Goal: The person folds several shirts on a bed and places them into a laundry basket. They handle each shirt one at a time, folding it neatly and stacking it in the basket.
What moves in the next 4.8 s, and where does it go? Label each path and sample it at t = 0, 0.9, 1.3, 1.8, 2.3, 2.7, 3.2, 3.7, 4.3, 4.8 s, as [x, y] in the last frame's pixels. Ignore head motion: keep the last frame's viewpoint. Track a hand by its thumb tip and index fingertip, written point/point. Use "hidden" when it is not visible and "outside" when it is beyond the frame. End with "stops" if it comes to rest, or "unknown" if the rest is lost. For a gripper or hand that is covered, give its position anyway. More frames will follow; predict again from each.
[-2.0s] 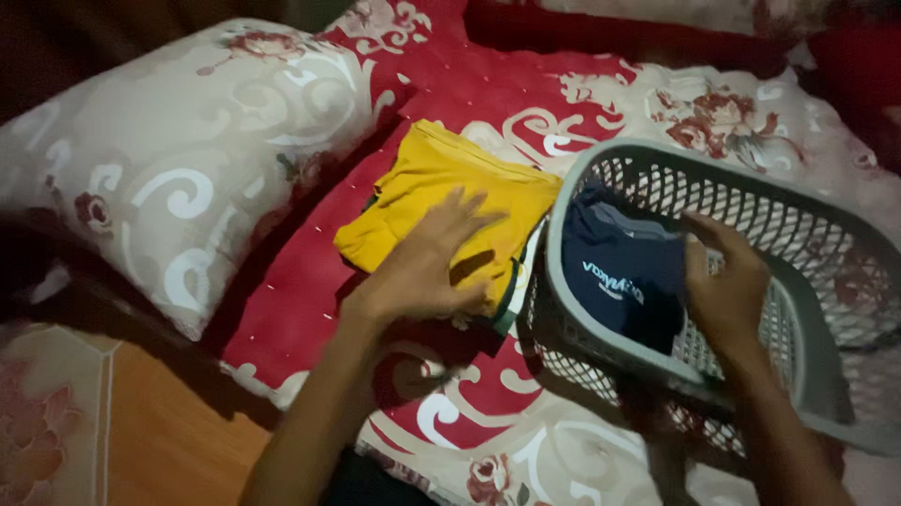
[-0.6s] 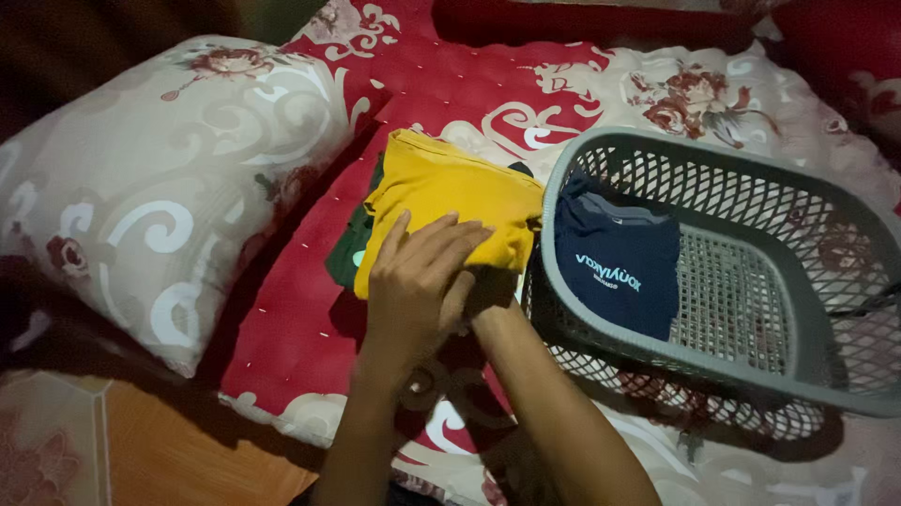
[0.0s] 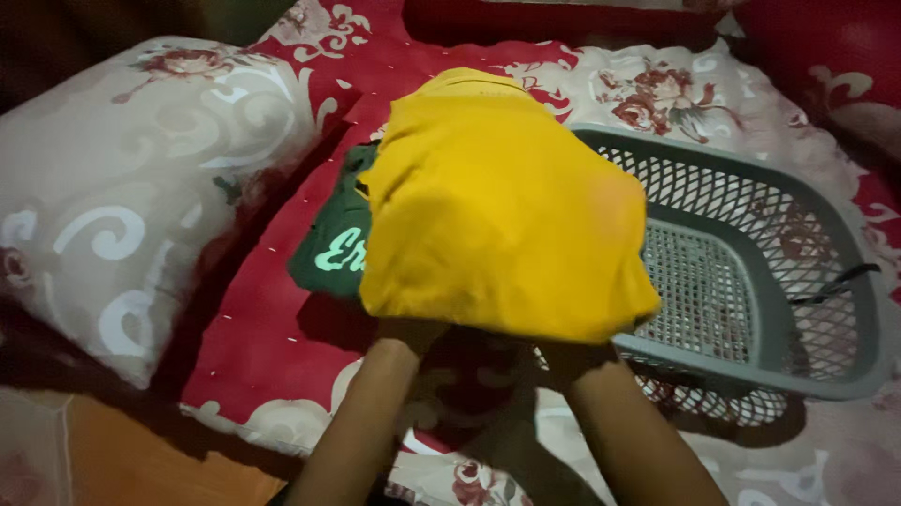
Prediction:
yellow shirt: [504, 218] [604, 254] [599, 254] [610, 260] [599, 257] stops
dark green Erigo shirt: [338, 236] [338, 236] [338, 236] [338, 236] [338, 236] [338, 236] [338, 236] [338, 236] [458, 218] [478, 203]
left hand: [401, 217]/[434, 204] [583, 210]/[542, 168] [549, 241]/[558, 182] [577, 226]/[587, 186] [462, 243]/[461, 207] [459, 245]/[457, 208] [473, 268]/[465, 201] [429, 332]/[470, 227] [436, 302]/[475, 229] [438, 279]/[489, 229]
right hand: [562, 239]/[523, 230] [646, 235]/[642, 209] [698, 241]/[730, 194] [569, 430]/[567, 394] [453, 343]/[479, 283] [478, 385]/[487, 323] [466, 348]/[483, 308] [474, 331]/[476, 295] [490, 356]/[490, 326] [446, 296]/[443, 291]

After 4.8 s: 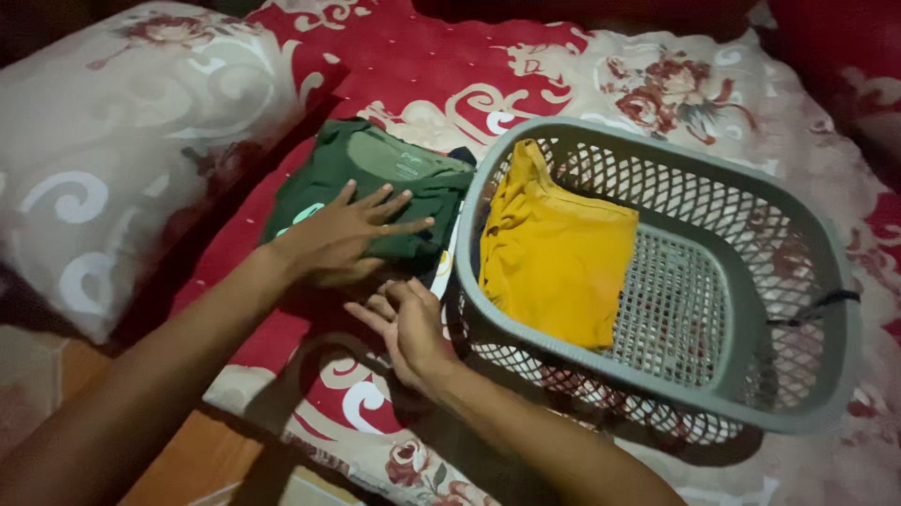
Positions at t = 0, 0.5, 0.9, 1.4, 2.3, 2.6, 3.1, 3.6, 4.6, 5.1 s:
dark green Erigo shirt: [373, 200] [386, 203] [382, 199] [377, 164] [559, 252] [551, 263] [561, 264] [556, 265] [549, 264] [549, 264]
left hand: [378, 268]/[429, 224] [376, 263]/[435, 214] [404, 276]/[426, 198] [274, 170]/[317, 155] [515, 208]/[511, 167] [526, 211]/[502, 168] [563, 231]/[575, 175] [572, 244]/[572, 192] [370, 233]/[383, 199] [364, 224]/[382, 176]
right hand: [390, 285]/[389, 280] [421, 228]/[382, 210] [402, 199]/[371, 188] [445, 174]/[413, 162] [629, 231]/[597, 228] [612, 253]/[614, 242] [595, 260]/[628, 216] [559, 258]/[581, 218] [400, 278]/[383, 271] [396, 223]/[387, 197]

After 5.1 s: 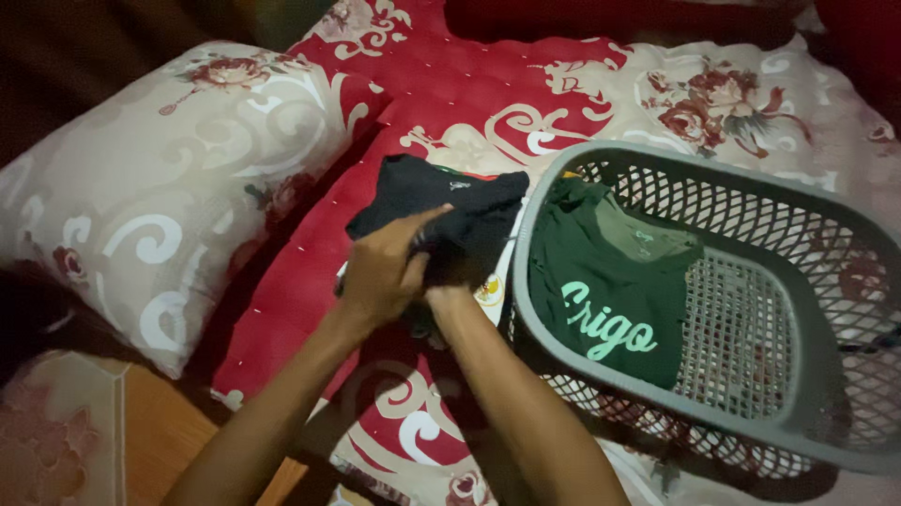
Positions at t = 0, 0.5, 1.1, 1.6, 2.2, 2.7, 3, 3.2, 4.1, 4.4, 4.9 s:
black shirt with gray circle print: [439, 222] [462, 190] [629, 265] [609, 274] [609, 280] [607, 277] [597, 266] stops
white jersey with green collar and gold crest: hidden [429, 248] [429, 248] [429, 248] [429, 248] [429, 248] [429, 248] [429, 248] [411, 241] [408, 241] [409, 223]
left hand: [425, 251]/[445, 203] [454, 343]/[446, 343] [496, 182]/[572, 178] [582, 193]/[585, 181] [627, 245]/[619, 190] [622, 267]/[629, 214] [510, 357]/[526, 275] [437, 346]/[485, 289] [428, 286]/[439, 252] [423, 317]/[445, 262] [418, 285]/[428, 224]
right hand: [439, 241]/[429, 215] [499, 203]/[466, 190] [688, 248]/[642, 239] [669, 257]/[672, 237] [612, 254]/[633, 216] [618, 248]/[635, 205] [616, 266]/[612, 230] [521, 330]/[501, 312] [461, 321]/[458, 313] [463, 306]/[449, 304] [470, 279]/[453, 273]

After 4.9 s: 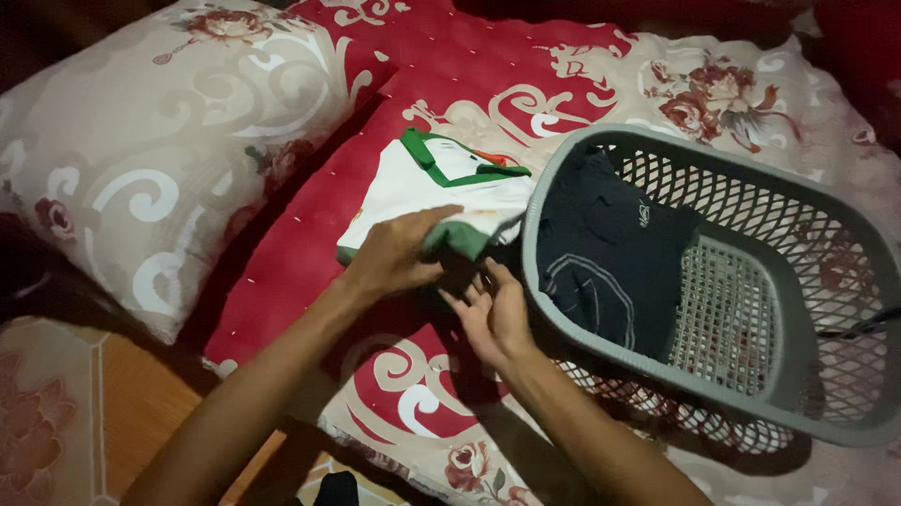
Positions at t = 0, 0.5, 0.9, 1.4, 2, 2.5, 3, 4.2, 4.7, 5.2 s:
white jersey with green collar and gold crest: [436, 204] [446, 212] [430, 219] [345, 266] [326, 283] [311, 276] [392, 181] [381, 148] [370, 64] [449, 211]
green shorts with white drawstring: hidden hidden hidden hidden hidden [366, 335] hidden [478, 204] [660, 151] [824, 270]
left hand: [445, 267]/[459, 205] [450, 277]/[479, 214] [315, 157]/[340, 141] [217, 260]/[258, 244] [372, 329]/[313, 260] [342, 316]/[346, 247] [424, 260]/[449, 165] [321, 122]/[351, 108] outside [493, 298]/[515, 254]
right hand: [491, 263]/[473, 257] [436, 242]/[437, 222] [448, 237]/[443, 219] [404, 274]/[379, 265] [387, 268]/[358, 256] [385, 268]/[344, 269] [426, 216]/[428, 181] [527, 173]/[511, 174] [744, 134]/[717, 129] outside/[883, 222]

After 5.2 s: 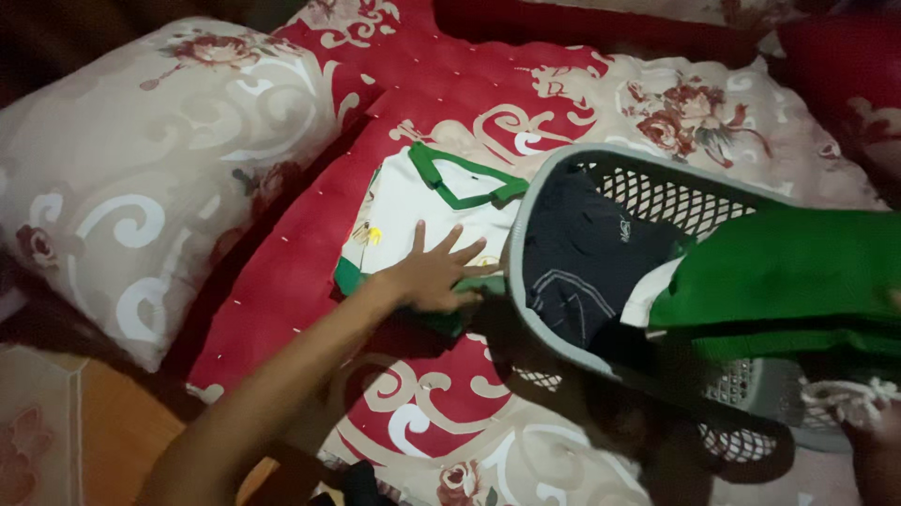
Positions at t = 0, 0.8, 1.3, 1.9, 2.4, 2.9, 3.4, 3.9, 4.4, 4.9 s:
white jersey with green collar and gold crest: [436, 228] [461, 236] [461, 236] [461, 236] [461, 236] [461, 236] [461, 236] [446, 231] [433, 221] [457, 229]
green shorts with white drawstring: [781, 281] [784, 307] [758, 297] [814, 325] stops
gray plastic laundry basket: [697, 295] [697, 295] [697, 295] [696, 288] [694, 283] [740, 286] [761, 309] stops
left hand: [479, 311]/[501, 269] [739, 267]/[714, 255] [716, 283]/[683, 216] [601, 204]/[595, 164] [583, 205]/[571, 196] [637, 201]/[621, 188] [519, 225]/[518, 197] [463, 290]/[481, 252] [463, 247]/[480, 222] [488, 401]/[497, 402]
right hand: [858, 250]/[832, 237] [861, 314]/[832, 306] [817, 324]/[806, 307] [899, 367]/outside outside outside [690, 352]/[676, 323] [531, 316]/[510, 311] [466, 227]/[444, 216] [474, 224]/[451, 213]

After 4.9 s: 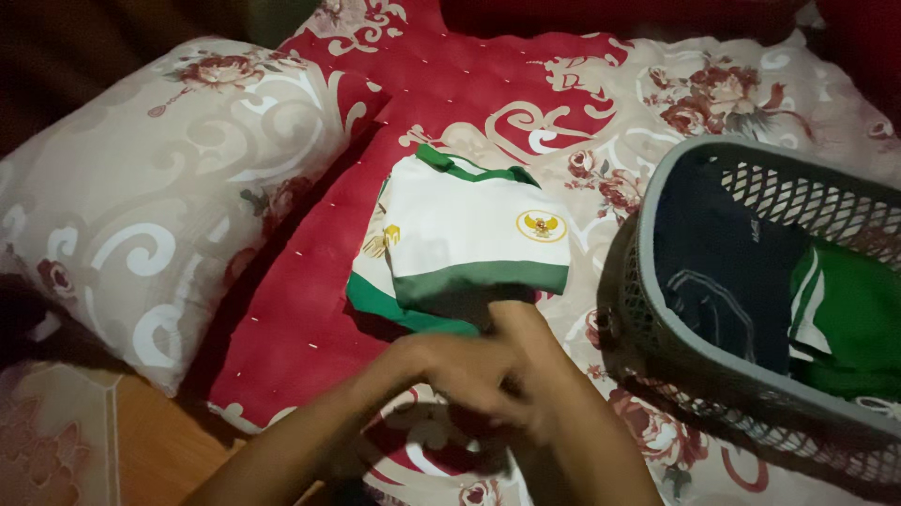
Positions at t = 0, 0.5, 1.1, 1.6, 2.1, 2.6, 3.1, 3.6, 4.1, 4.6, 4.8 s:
white jersey with green collar and gold crest: [476, 232] [494, 219] [590, 251] [807, 277] outside [884, 307] [894, 318] outside [883, 324] outside [884, 324]
left hand: [520, 418]/[529, 416] [452, 264]/[472, 266] [519, 230]/[557, 243] [665, 224]/[726, 237] [896, 233]/[892, 260] [801, 246]/[791, 192] [799, 276]/[842, 206] [817, 276]/[845, 219] [817, 268]/[824, 229] [839, 269]/[884, 227] [817, 284]/[836, 250]
right hand: [493, 226]/[468, 215] [522, 233]/[492, 224] [639, 271]/[592, 260] outside/[854, 266] outside outside outside outside outside outside outside

